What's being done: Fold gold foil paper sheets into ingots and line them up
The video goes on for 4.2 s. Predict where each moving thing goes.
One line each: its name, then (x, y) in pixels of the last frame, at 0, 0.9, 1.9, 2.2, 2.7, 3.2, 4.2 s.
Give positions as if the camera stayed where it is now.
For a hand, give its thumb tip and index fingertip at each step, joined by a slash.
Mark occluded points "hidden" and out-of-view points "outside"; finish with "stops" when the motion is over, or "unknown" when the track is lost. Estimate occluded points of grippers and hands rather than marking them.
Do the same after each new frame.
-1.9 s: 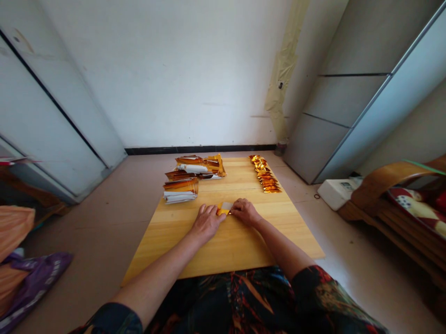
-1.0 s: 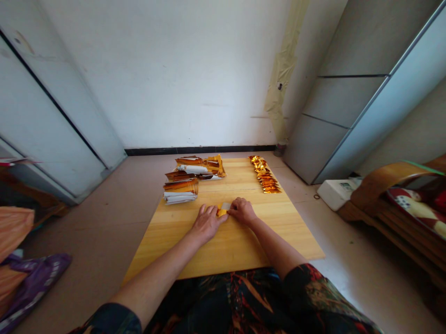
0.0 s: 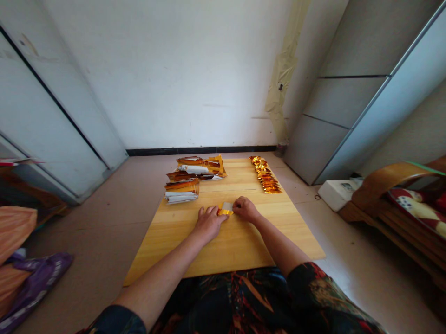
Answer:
right hand: (234, 209)/(234, 210) (232, 212)/(233, 209) (235, 210)/(232, 206) (231, 213)/(228, 214) (228, 220)/(228, 220) (230, 223)/(226, 223) (227, 220)/(225, 217)

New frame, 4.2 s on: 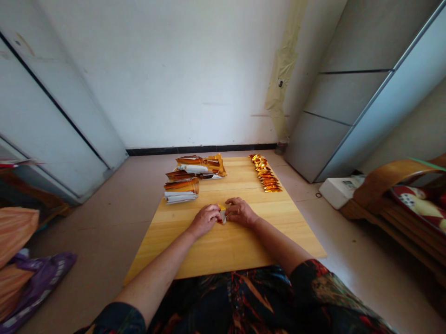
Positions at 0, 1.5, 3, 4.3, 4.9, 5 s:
right hand: (227, 219)/(226, 216) (225, 215)/(223, 216) (225, 216)/(224, 215) (223, 217)/(229, 215) (232, 213)/(230, 213) (233, 211)/(230, 212)

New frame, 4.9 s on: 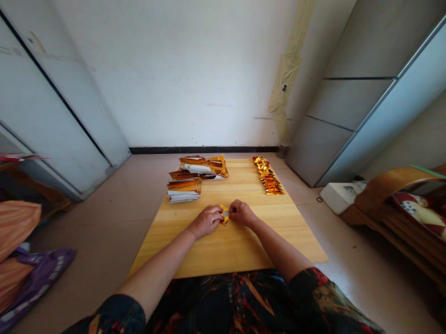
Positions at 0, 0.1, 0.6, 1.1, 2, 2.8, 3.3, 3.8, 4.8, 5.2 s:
left hand: (219, 218)/(224, 222) (220, 218)/(224, 222) (218, 218)/(225, 221) (219, 217)/(224, 220) (219, 218)/(224, 221) (221, 220)/(226, 221) (215, 216)/(220, 219) (221, 213)/(223, 213) stops
right hand: (233, 214)/(231, 215) (234, 213)/(231, 214) (227, 221)/(230, 220) (227, 222)/(230, 222) (229, 221)/(230, 220) (230, 219)/(231, 221) (226, 219)/(227, 221) (234, 214)/(235, 213) (230, 214)/(233, 211) (229, 213)/(233, 212)

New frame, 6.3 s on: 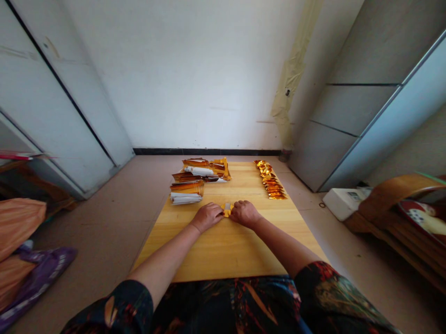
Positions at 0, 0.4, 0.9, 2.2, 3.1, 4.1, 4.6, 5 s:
left hand: (223, 215)/(223, 215) (221, 212)/(223, 214) (218, 209)/(223, 209) (219, 206)/(222, 204) (220, 207)/(221, 205) (220, 207)/(224, 206) (219, 207)/(223, 206) (216, 208)/(222, 206)
right hand: (230, 214)/(234, 214) (231, 215)/(234, 213) (233, 209)/(233, 212) (234, 208)/(236, 210) (236, 208)/(237, 208) (240, 207)/(236, 207) (230, 208)/(227, 207) (227, 209)/(228, 207)

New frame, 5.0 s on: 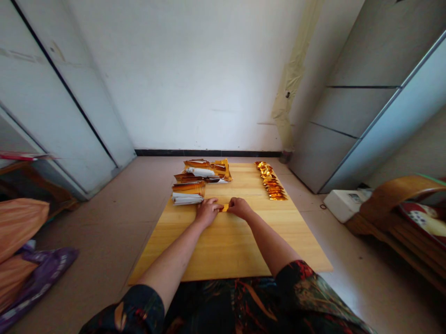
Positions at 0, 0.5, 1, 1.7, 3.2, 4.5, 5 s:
right hand: (229, 210)/(229, 208) (221, 210)/(229, 204) (231, 212)/(230, 208) (239, 211)/(236, 208) (229, 211)/(230, 207) (232, 207)/(231, 210) (233, 206)/(231, 210)

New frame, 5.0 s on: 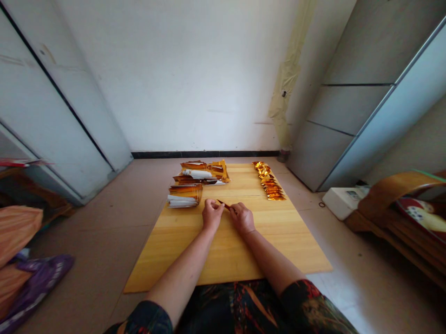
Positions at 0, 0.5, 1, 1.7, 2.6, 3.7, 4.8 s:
left hand: (222, 204)/(218, 202) (229, 210)/(230, 213) stops

